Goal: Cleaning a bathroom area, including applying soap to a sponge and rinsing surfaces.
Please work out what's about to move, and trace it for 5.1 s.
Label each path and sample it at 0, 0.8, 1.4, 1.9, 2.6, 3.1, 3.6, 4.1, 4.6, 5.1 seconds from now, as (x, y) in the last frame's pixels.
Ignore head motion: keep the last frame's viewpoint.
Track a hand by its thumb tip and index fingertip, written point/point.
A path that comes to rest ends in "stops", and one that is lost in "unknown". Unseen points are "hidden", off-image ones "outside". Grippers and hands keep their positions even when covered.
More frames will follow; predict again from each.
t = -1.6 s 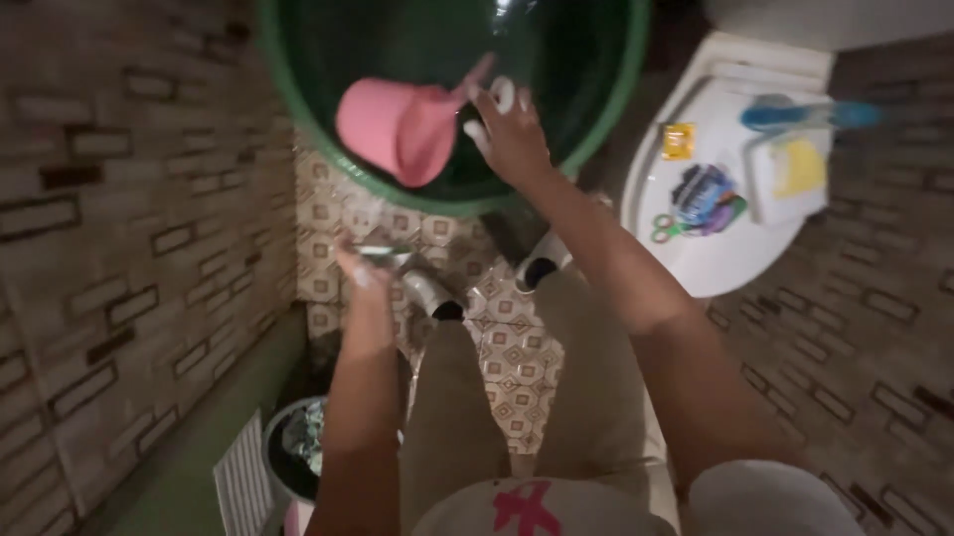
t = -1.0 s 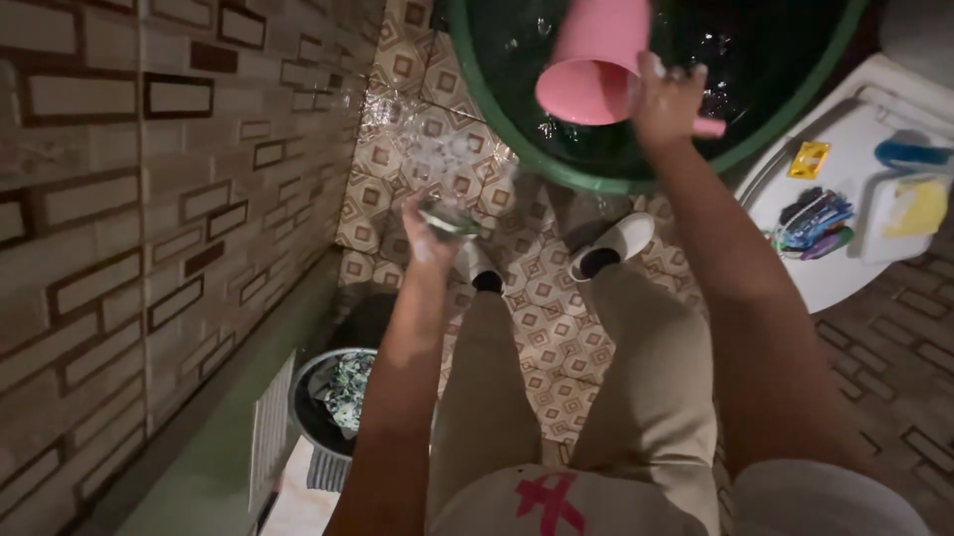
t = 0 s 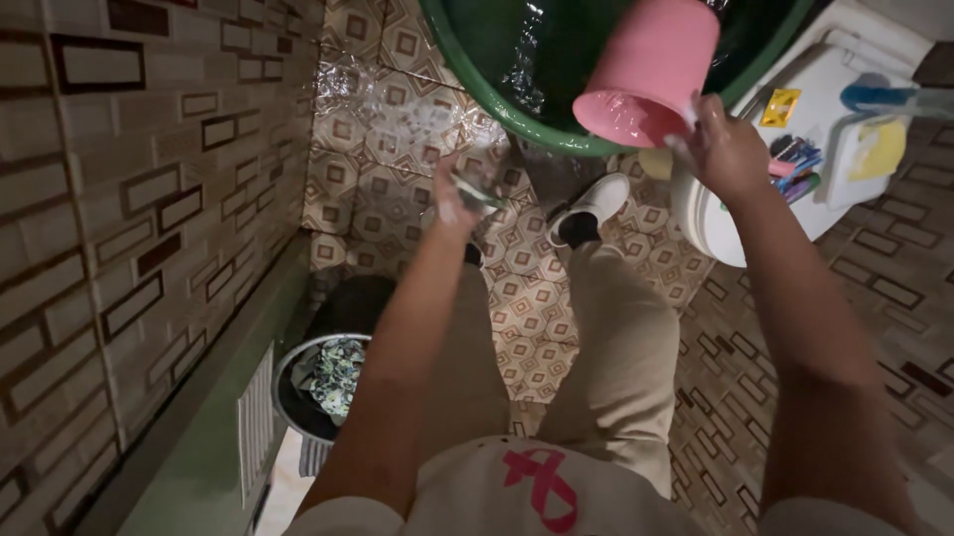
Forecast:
pink water dipper: (650, 74) (454, 59) outside outside outside outside outside outside outside outside
green plastic soap dish: (477, 191) (421, 146) (380, 80) (382, 91) (373, 59) (347, 44) (345, 72) (390, 35) (379, 30) (369, 25)
left hand: (453, 153)/(476, 161) (387, 115)/(405, 111) (335, 47)/(358, 54) (338, 65)/(360, 65) (364, 30)/(383, 23) (360, 23)/(341, 39) (295, 35)/(355, 34) (388, 38)/(386, 25) (375, 9)/outside (366, 17)/(370, 21)
right hand: (666, 143)/(693, 102) (494, 134)/(506, 99) (600, 3)/(566, 34) (542, 55)/(561, 2) (465, 76)/(481, 46) (484, 23)/(480, 29) (594, 46)/(605, 9) (539, 45)/outside (437, 46)/(438, 6) outside

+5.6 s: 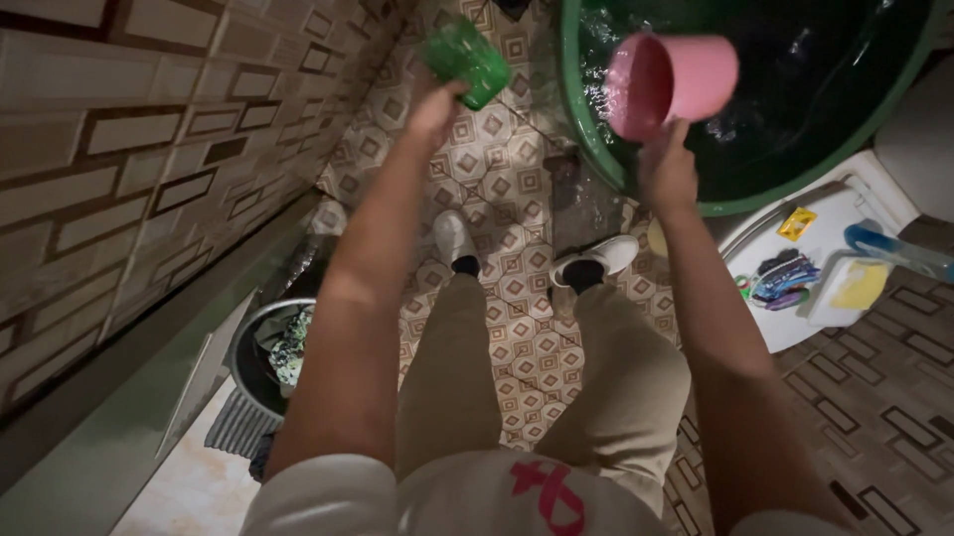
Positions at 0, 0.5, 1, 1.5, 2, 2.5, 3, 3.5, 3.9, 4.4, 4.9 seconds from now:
pink water dipper: (671, 83) (581, 52) (537, 43) (530, 45) (727, 54) (629, 66) (524, 57) (514, 60) (510, 62) (586, 59) (492, 49)
green plastic soap dish: (467, 63) (475, 56) (460, 49) (489, 83) (483, 54) (468, 67) (446, 55) (417, 38) (403, 36) (479, 22) (402, 49)
left hand: (463, 84)/(444, 52) (490, 82)/(434, 33) (480, 78)/(428, 38) (483, 74)/(450, 20) (476, 64)/(442, 19) (457, 73)/(434, 30) (489, 59)/(488, 68) (467, 81)/(432, 21) (463, 70)/(419, 18) (526, 76)/(488, 7) (459, 96)/(416, 46)
right hand: (651, 146)/(675, 118) (589, 136)/(612, 106) (557, 117)/(575, 91) (558, 124)/(565, 106) (673, 130)/(693, 113) (620, 134)/(652, 106) (563, 116)/(561, 113) (483, 21)/(443, 7) unknown

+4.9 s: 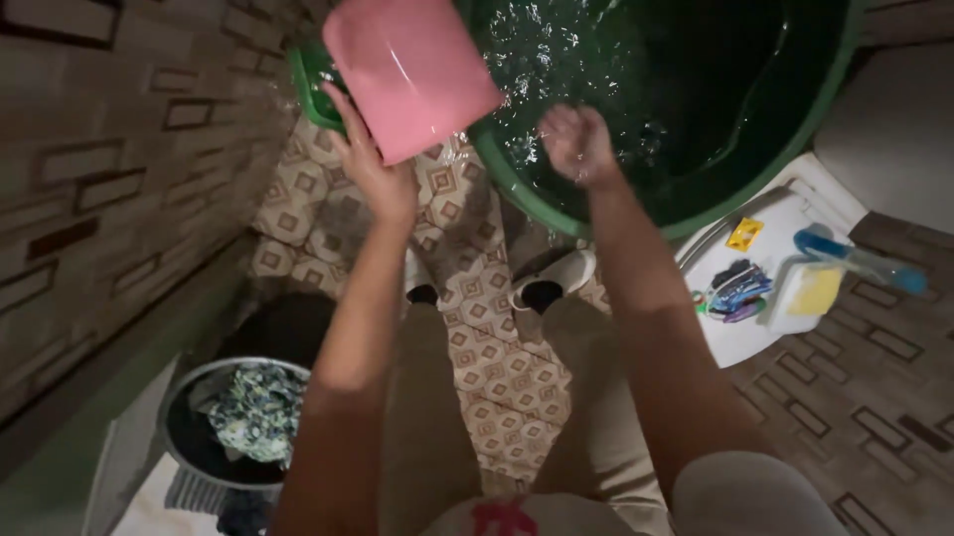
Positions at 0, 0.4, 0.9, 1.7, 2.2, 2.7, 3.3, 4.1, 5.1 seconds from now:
pink water dipper: (411, 74) (365, 53) (366, 71) (569, 85) (558, 84) (520, 82) (421, 68) (638, 142) (427, 30)
green plastic soap dish: (316, 85) (264, 59) (255, 61) (361, 141) (390, 146) (431, 126) (415, 120) (393, 111) hidden
left hand: (387, 125)/(328, 81) (333, 86)/(282, 49) (339, 88)/(303, 59) (390, 159)/(357, 131) (401, 161)/(382, 132) (431, 142)/(429, 110) (393, 115)/(386, 110) (393, 150)/(396, 111) (393, 56)/(377, 32)
right hand: (580, 109)/(568, 119) (425, 90)/(429, 62) (424, 61)/(423, 37) (576, 128)/(585, 113) (537, 137)/(541, 139) (521, 148)/(526, 157) (453, 132)/(465, 114) (611, 184)/(621, 192) (454, 93)/(463, 80)

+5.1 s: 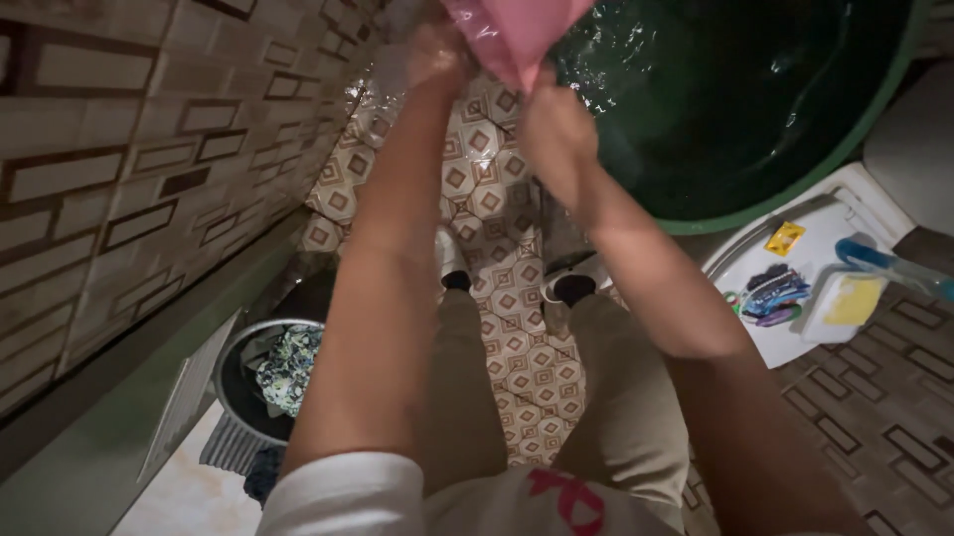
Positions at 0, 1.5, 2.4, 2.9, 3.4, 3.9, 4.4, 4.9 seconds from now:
pink water dipper: (514, 30) (627, 42) (721, 21) (753, 83) stops
green plastic soap dish: hidden (483, 91) (354, 33) (403, 150) (392, 118) (400, 119) (760, 315) (832, 366)
left hand: (464, 50)/(450, 23) (476, 100)/(461, 65) (350, 48)/(325, 31) (385, 159)/(380, 148) (386, 128)/(384, 113) (396, 177)/(412, 127) (711, 336)/(752, 313) (751, 338)/(771, 315)
right hand: (533, 98)/(543, 85) (586, 110)/(588, 134) (633, 95)/(698, 68) (599, 115)/(590, 128) (391, 114)/(386, 94) (517, 198)/(519, 143) (778, 329)/(790, 314) (822, 384)/(839, 378)

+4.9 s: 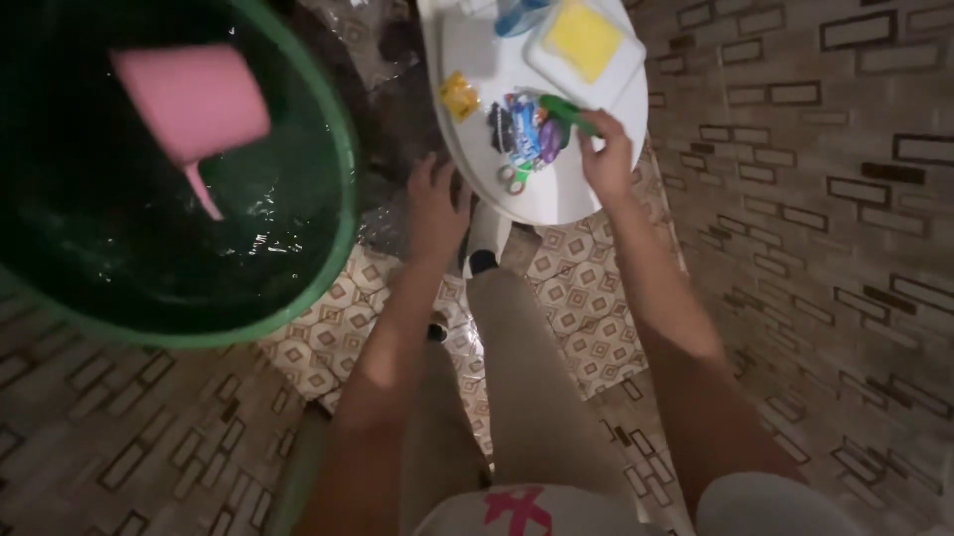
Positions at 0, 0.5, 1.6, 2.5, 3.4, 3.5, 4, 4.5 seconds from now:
green plastic soap dish: (568, 113) (531, 102) (515, 158) (515, 158) (515, 158) (515, 158) (515, 158) hidden
left hand: (467, 190)/(452, 161) (480, 183)/(468, 153) (498, 101)/(449, 42) unknown
right hand: (583, 132)/(580, 115) (550, 146)/(537, 119) (584, 72)/(663, 11) unknown

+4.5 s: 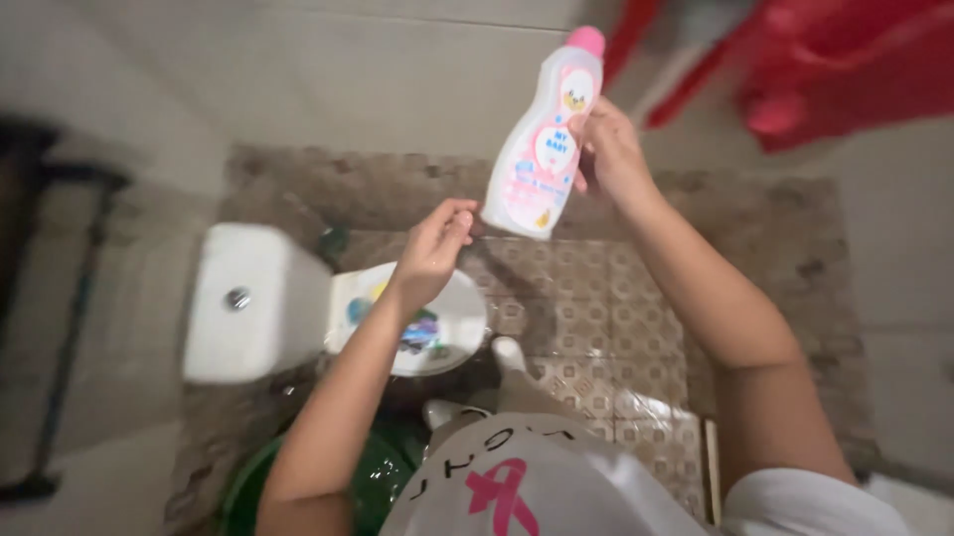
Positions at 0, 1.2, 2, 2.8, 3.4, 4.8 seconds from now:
baby wash bottle with pink cap: (546, 140) (601, 168) (564, 176) (551, 182) (551, 182) hidden
red plastic bag: (850, 67) (677, 79) (703, 48) (651, 59) (753, 26) hidden
left hand: (468, 219)/(480, 211) (560, 219)/(573, 207) (566, 200)/(578, 185) (529, 227)/(541, 215) (509, 218)/(503, 200) (341, 306)/(324, 290)
right hand: (576, 124)/(566, 123) (632, 179)/(635, 155) (583, 170)/(571, 148) (585, 116)/(581, 101) (513, 182)/(496, 150) outside

